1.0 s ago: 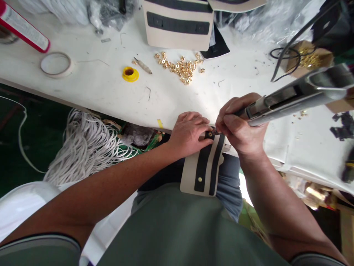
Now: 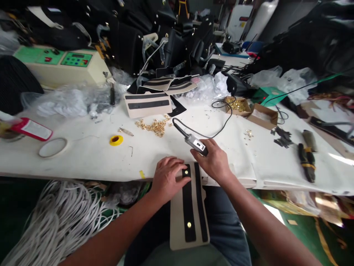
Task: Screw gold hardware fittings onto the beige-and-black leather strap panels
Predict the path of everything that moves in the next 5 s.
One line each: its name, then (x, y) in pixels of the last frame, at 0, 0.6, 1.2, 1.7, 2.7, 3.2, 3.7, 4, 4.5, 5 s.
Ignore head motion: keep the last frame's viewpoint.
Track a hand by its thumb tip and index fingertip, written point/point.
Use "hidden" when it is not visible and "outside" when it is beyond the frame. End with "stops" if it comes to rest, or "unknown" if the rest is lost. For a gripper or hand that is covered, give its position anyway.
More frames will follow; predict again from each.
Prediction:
grey corded electric screwdriver: (196, 145) (235, 142) (213, 144) (214, 143) (215, 142) (202, 146) (205, 151) stops
right hand: (194, 150)/(196, 144) (206, 151)/(207, 146) (185, 154)/(191, 149) unknown

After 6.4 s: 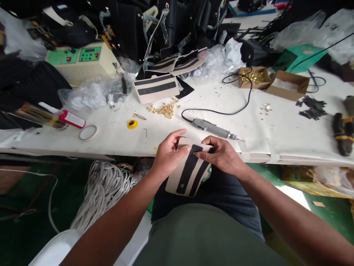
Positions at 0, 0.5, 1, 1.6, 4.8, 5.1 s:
beige panel with black straps and gold studs: (189, 169) (201, 178) (202, 181) (205, 180) (195, 175) (195, 171)
black-and-yellow pliers: (343, 135) (343, 135) hidden hidden hidden (241, 194)
left hand: (192, 149)/(187, 133) (203, 158)/(199, 156) (204, 155)/(200, 154) (203, 154)/(198, 153) (191, 151)/(190, 152) (190, 148)/(189, 149)
right hand: (196, 155)/(204, 151) (207, 154)/(209, 150) (206, 153)/(209, 145) (207, 150)/(209, 145) unknown

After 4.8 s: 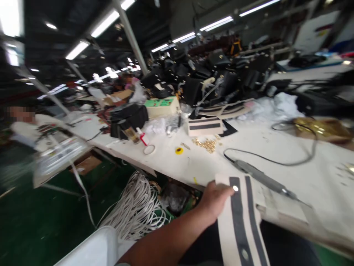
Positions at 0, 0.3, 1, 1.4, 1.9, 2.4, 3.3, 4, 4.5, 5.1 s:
beige panel with black straps and gold studs: (240, 220) (241, 215) (235, 195) (235, 197) (237, 207) (238, 214) (238, 217) (236, 216) (236, 214) (238, 212)
black-and-yellow pliers: hidden outside (263, 246) (265, 247) (269, 261) outside outside outside outside (268, 263)
left hand: (237, 191)/(234, 192) (236, 187)/(234, 188) (235, 186)/(236, 190) (232, 187)/(232, 187) (230, 196)/(230, 194) (231, 204)/(233, 203) (232, 209)/(234, 206) (229, 211)/(232, 206) (231, 209)/(233, 205) (225, 196)/(226, 192)

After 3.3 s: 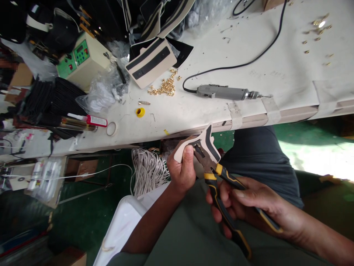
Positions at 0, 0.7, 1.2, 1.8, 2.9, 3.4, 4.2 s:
black-and-yellow pliers: (223, 185) (224, 183) (223, 179) (221, 176) (227, 187) (228, 189) (234, 175)
left hand: (189, 147)/(194, 141) (189, 149)/(193, 142) (190, 146)/(194, 140) (180, 139)/(185, 132) (190, 145)/(197, 141) (192, 146)/(198, 137) unknown
right hand: (239, 195)/(226, 200) (234, 195)/(226, 201) (228, 190)/(222, 195) (232, 183)/(221, 187) (240, 183)/(231, 206) (240, 190)/(230, 209) (239, 172)/(225, 191)

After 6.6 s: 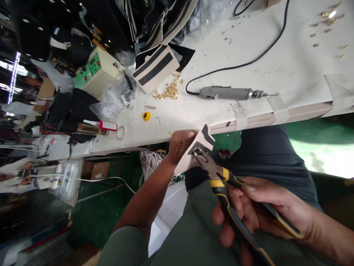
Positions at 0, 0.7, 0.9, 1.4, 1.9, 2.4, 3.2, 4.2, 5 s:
beige panel with black straps and gold studs: (195, 151) (199, 156) (199, 157) (199, 157) (198, 158) (199, 158) (196, 162) (198, 162) (200, 160)
black-and-yellow pliers: (232, 194) (238, 196) (238, 198) (238, 198) (241, 195) (241, 189) (237, 191) (240, 196) (241, 197)
left hand: (192, 133)/(189, 149) (195, 139)/(190, 155) (197, 141)/(190, 156) (196, 142)/(188, 157) (196, 142)/(189, 159) (197, 142)/(190, 158) (197, 141)/(187, 158) (199, 140)/(190, 158) (195, 142)/(189, 158)
right hand: (244, 189)/(238, 213) (249, 189)/(249, 218) (249, 191)/(247, 219) (246, 191)/(250, 219) (246, 193)/(246, 215) (238, 200)/(242, 214) (242, 189)/(240, 208) (251, 193)/(247, 211) (246, 190)/(252, 217)

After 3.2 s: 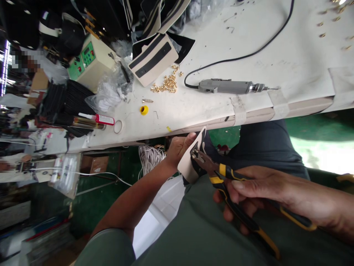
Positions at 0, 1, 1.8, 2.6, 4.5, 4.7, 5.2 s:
beige panel with black straps and gold studs: (193, 157) (195, 156) (197, 154) (197, 154) (194, 146) (195, 146) hidden
black-and-yellow pliers: (232, 185) (235, 190) (236, 190) (239, 185) (229, 193) (232, 195) (236, 183)
left hand: (194, 135)/(185, 152) (197, 134)/(187, 153) (192, 136)/(186, 152) (195, 132)/(189, 151) (185, 126)/(186, 139) (181, 132)/(183, 144) unknown
right hand: (238, 183)/(235, 201) (247, 186)/(241, 204) (242, 184)/(246, 209) (236, 187)/(235, 207) (240, 171)/(228, 222) (238, 173)/(234, 232) (239, 170)/(241, 210)

